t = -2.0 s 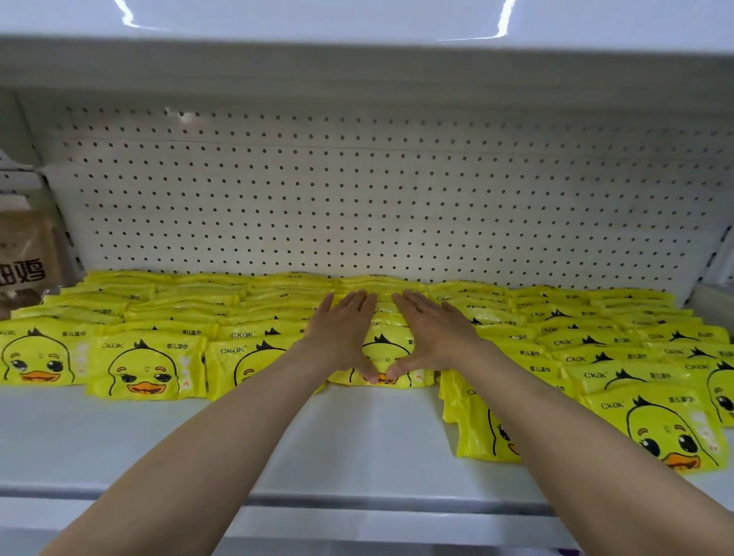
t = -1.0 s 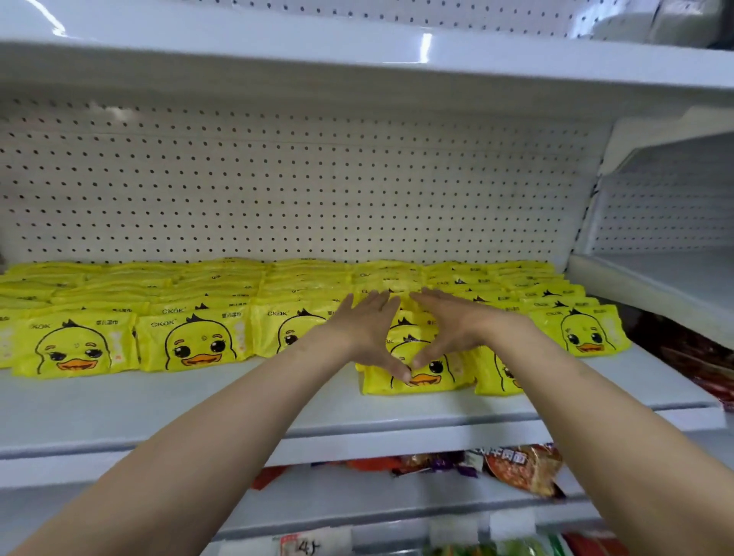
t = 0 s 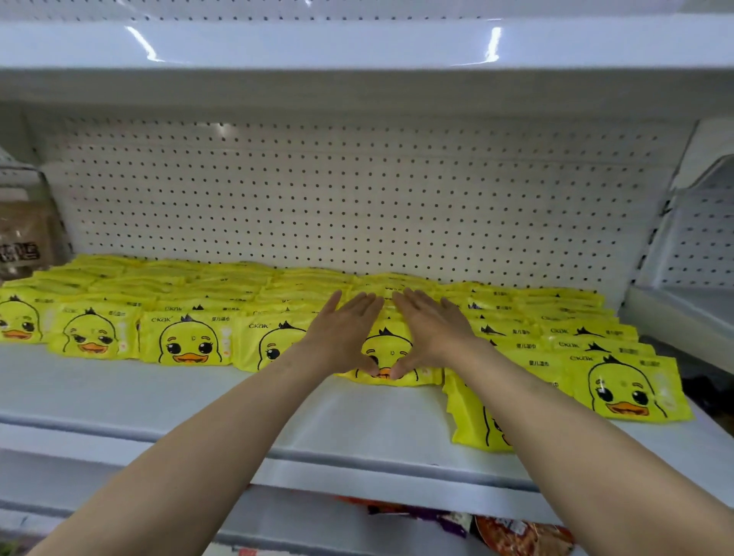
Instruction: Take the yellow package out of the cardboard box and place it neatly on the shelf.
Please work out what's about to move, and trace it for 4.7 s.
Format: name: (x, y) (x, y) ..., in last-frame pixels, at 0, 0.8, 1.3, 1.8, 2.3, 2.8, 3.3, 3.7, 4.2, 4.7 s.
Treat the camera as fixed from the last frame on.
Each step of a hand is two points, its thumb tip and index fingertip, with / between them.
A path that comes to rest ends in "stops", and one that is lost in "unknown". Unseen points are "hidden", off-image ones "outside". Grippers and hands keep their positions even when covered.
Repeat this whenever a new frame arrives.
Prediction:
yellow duck wipes package: (499, 420) (499, 420) (499, 420) (499, 420) (499, 420) (499, 420) (499, 420) (519, 416) (512, 381) (494, 350)
left hand: (379, 366)/(379, 292) (381, 354)/(383, 282) (382, 357)/(382, 277) (321, 361)/(320, 274) (262, 363)/(282, 282) (265, 365)/(287, 280) (415, 367)/(414, 285) (502, 440)/(495, 330) (482, 403)/(482, 304) (471, 368)/(476, 284)
right hand: (389, 377)/(396, 287) (401, 368)/(400, 283) (401, 366)/(399, 284) (353, 349)/(369, 270) (292, 359)/(307, 284) (289, 356)/(308, 285) (420, 342)/(440, 283) (530, 439)/(504, 332) (505, 396)/(503, 307) (487, 364)/(497, 286)

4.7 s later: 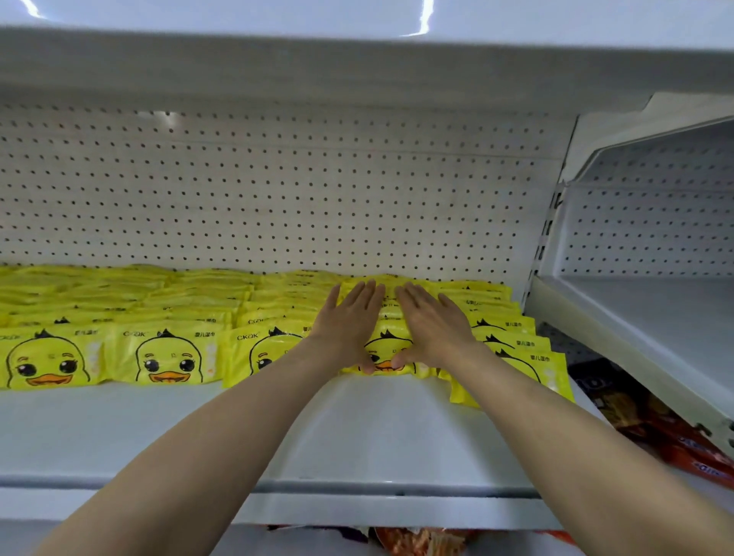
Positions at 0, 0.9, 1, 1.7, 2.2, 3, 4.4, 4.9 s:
yellow duck wipes package: (525, 376) (525, 376) (525, 376) (494, 359) (486, 344) (486, 341) (499, 359) (505, 353)
left hand: (373, 368)/(378, 281) (436, 378)/(426, 280) (468, 386)/(456, 287) (486, 382)/(466, 291) (473, 363)/(458, 284) (471, 362)/(460, 282) (478, 358)/(464, 319) (495, 379)/(481, 295)
right hand: (388, 363)/(400, 282) (449, 348)/(451, 269) (480, 357)/(476, 280) (504, 384)/(497, 297) (484, 362)/(487, 284) (496, 360)/(493, 285) (519, 337)/(519, 328) (498, 372)/(501, 291)

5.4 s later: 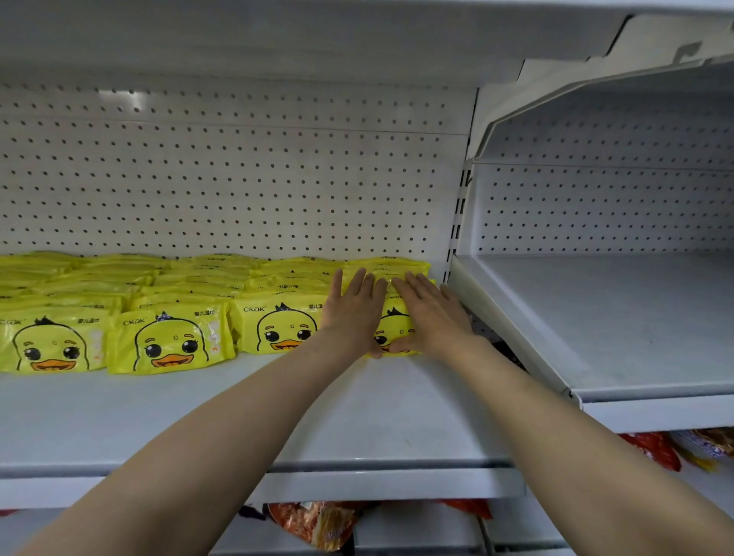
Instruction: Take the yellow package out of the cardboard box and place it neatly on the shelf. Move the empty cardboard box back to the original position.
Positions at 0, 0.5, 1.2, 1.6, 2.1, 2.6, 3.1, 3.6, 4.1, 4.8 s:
yellow duck wipes package: (171, 342) (171, 342) (174, 340) (177, 336) (175, 337) (184, 333) (184, 333) (184, 333) hidden hidden
yellow duck wipes package: (396, 329) (389, 332) (381, 333) (381, 333) (381, 333) (381, 333) (381, 333) hidden hidden hidden
left hand: (378, 352)/(377, 274) (364, 354)/(359, 268) (152, 372)/(158, 278) (156, 362)/(163, 271) (156, 367)/(156, 269) (82, 337)/(83, 258) outside unknown
right hand: (387, 348)/(397, 274) (378, 352)/(396, 272) (178, 370)/(190, 281) (178, 361)/(197, 276) (175, 360)/(200, 276) (123, 293)/(138, 239) outside outside unknown

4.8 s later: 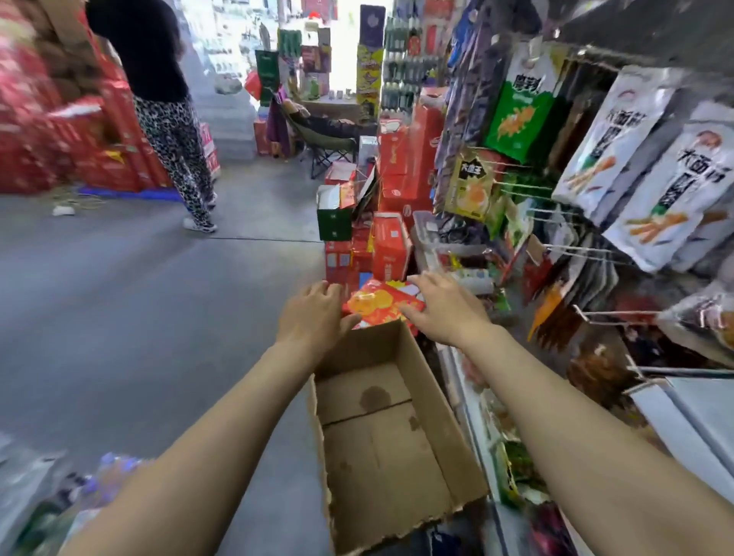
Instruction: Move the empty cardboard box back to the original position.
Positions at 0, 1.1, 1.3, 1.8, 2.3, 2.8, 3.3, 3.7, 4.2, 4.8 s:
open brown cardboard box: (388, 436) (382, 414) (379, 414) (335, 411) (264, 364) (242, 312) (258, 230) (249, 196) (248, 168) (257, 146)
left hand: (363, 313)/(341, 287) (338, 428)/(312, 416) (331, 431)/(310, 419) (275, 419)/(261, 410) (202, 370)/(198, 363) (187, 311)/(179, 306) (217, 231)/(208, 231) (215, 194)/(209, 196) (220, 166)/(214, 169) (232, 147)/(227, 150)
right hand: (400, 304)/(411, 274) (431, 396)/(435, 378) (434, 401)/(434, 377) (393, 393)/(395, 368) (332, 354)/(335, 328) (305, 307)/(309, 284) (307, 228)/(310, 215) (293, 198)/(298, 188) (285, 171)/(289, 165) (287, 147)/(291, 142)

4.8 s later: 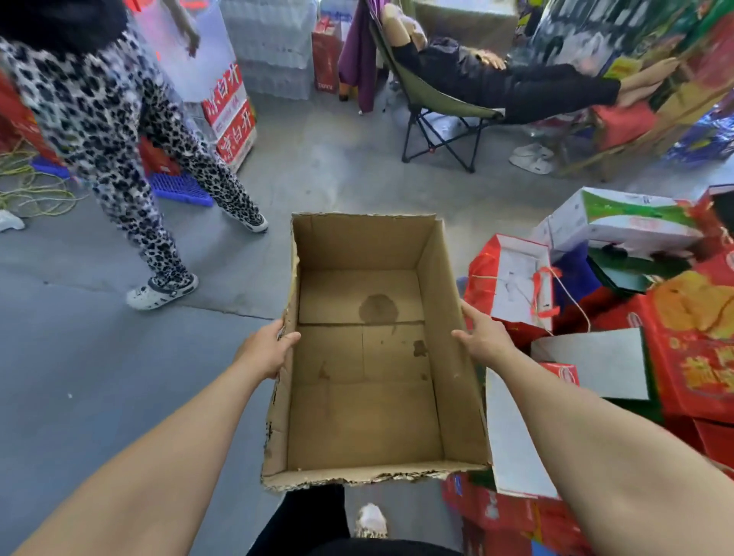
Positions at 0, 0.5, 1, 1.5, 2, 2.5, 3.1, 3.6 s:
open brown cardboard box: (373, 350) (308, 188) (249, 85) (180, 25) (165, 10) (174, 12) (177, 23) (174, 20)
left hand: (295, 330)/(279, 317) (248, 168)/(237, 167) (194, 70)/(183, 74) (130, 4)/(124, 10) outside (139, 1)/(135, 8) (143, 14)/(144, 17) (142, 11)/(143, 11)
right hand: (450, 332)/(457, 298) (373, 175)/(379, 154) (302, 69)/(305, 53) (231, 20)/(237, 6) (213, 8)/outside (215, 8)/outside (212, 23)/(223, 14) (210, 20)/(223, 14)

